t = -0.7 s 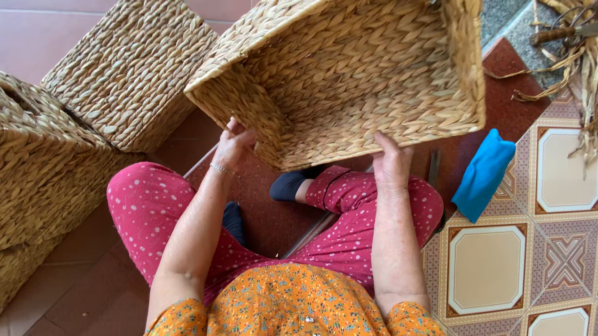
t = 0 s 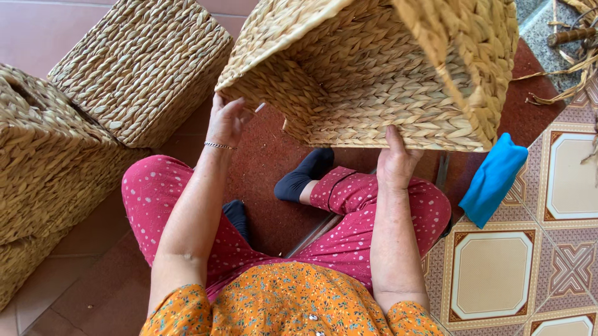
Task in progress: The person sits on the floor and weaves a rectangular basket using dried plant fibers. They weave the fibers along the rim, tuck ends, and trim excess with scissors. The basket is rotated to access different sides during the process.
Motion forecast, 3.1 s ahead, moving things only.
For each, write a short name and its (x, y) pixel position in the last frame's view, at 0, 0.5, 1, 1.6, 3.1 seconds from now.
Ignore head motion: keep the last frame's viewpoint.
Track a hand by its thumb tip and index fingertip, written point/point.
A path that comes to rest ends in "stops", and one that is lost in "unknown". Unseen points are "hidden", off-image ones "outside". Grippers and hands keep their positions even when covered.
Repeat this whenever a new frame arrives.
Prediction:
rectangular woven basket: (374, 67) (337, 69) (236, 91) (245, 117) (154, 58)
left hand: (243, 98)/(232, 78) (249, 111)/(232, 89) (218, 142)/(224, 118) (181, 177)/(197, 151) (35, 134)/(33, 107)
right hand: (391, 128)/(410, 113) (349, 136)/(360, 127) (305, 179)/(314, 149) (385, 121)/(348, 116) (269, 4)/outside

